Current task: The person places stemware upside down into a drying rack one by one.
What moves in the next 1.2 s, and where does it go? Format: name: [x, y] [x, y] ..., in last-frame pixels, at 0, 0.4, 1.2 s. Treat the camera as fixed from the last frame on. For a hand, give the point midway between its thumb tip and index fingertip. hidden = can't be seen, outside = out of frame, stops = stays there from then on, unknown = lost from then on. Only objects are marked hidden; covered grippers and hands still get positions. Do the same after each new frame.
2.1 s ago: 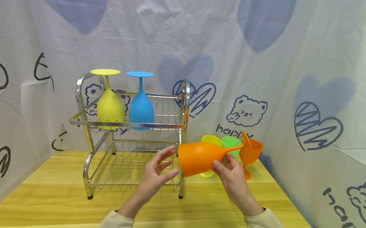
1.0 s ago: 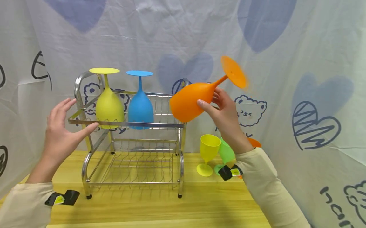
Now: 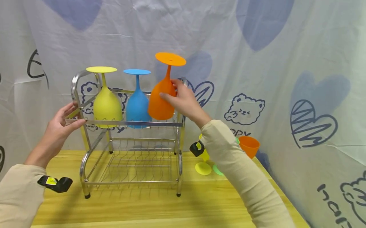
orange plastic goblet: [164, 93] [162, 97] [161, 104]
right hand: [164, 89] [162, 93] [162, 103]

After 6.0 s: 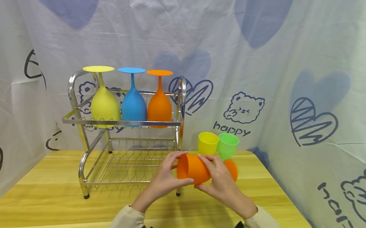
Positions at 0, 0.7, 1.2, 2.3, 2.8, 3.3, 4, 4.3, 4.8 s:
orange plastic goblet: [199, 170] [195, 154] [197, 159] [188, 162] [166, 159] [144, 159] [119, 160] [114, 162] [109, 163]
left hand: [190, 163] [174, 151] [175, 155] [89, 156] [87, 157] stops
right hand: [195, 169] [201, 165] [200, 155] [189, 157] [168, 155] [145, 155] [120, 155] [116, 157] [113, 156]

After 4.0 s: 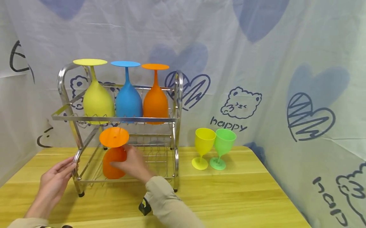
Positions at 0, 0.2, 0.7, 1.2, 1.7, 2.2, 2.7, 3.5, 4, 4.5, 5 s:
orange plastic goblet: [114, 158] [109, 160] [103, 161] stops
green plastic goblet: [223, 146] [223, 146] [223, 146] [223, 146] [223, 146] [223, 146] [223, 146] [223, 145] [224, 146] [224, 147] [213, 149]
left hand: [81, 157] [81, 157] [81, 157] [81, 158] [86, 153] [121, 155] [145, 154] [160, 153] [159, 153] [159, 154] [168, 152]
right hand: [115, 152] [111, 154] [107, 154] [117, 150] [146, 150] [194, 139] [228, 135] [223, 144] [224, 145] [224, 145] [212, 148]

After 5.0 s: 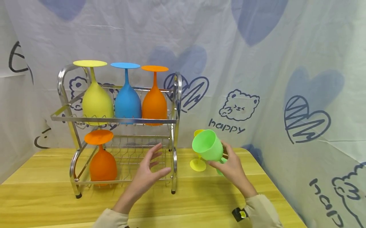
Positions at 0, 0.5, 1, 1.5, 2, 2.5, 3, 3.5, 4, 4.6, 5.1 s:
green plastic goblet: [211, 150] [204, 156] [199, 162] [196, 158] [187, 157] [186, 163] [182, 164] [168, 159] [149, 159] [133, 160] [129, 163]
left hand: [166, 153] [179, 152] [186, 156] [180, 152] [167, 154] [166, 159] [146, 164] [81, 158] [75, 156] [80, 157] [80, 157]
right hand: [211, 149] [202, 156] [196, 163] [197, 164] [196, 160] [190, 159] [186, 159] [171, 156] [151, 155] [136, 157] [133, 157]

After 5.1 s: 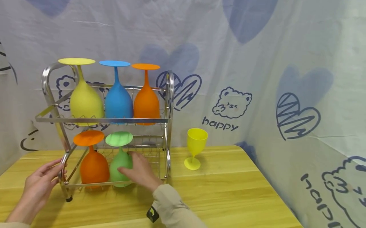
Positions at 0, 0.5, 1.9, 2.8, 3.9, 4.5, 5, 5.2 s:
yellow plastic goblet: [196, 145] [196, 145] [196, 145] [197, 148] [193, 157] [192, 167] [191, 163] [186, 156]
right hand: [125, 158] [136, 153] [201, 144] [197, 147] [194, 157] [189, 167] [191, 166] [194, 162]

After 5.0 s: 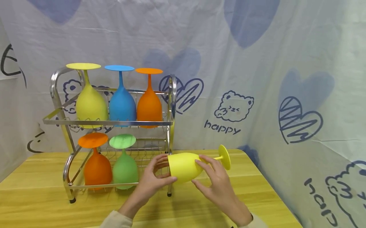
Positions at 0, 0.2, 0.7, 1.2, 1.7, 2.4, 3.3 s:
yellow plastic goblet: [192, 165] [188, 158] [188, 162] [187, 163] [183, 162] [167, 156] [149, 160]
left hand: [172, 162] [166, 158] [165, 162] [164, 162] [139, 173] [68, 158] [73, 160]
right hand: [193, 169] [196, 165] [192, 155] [189, 156] [184, 156] [167, 150] [148, 153]

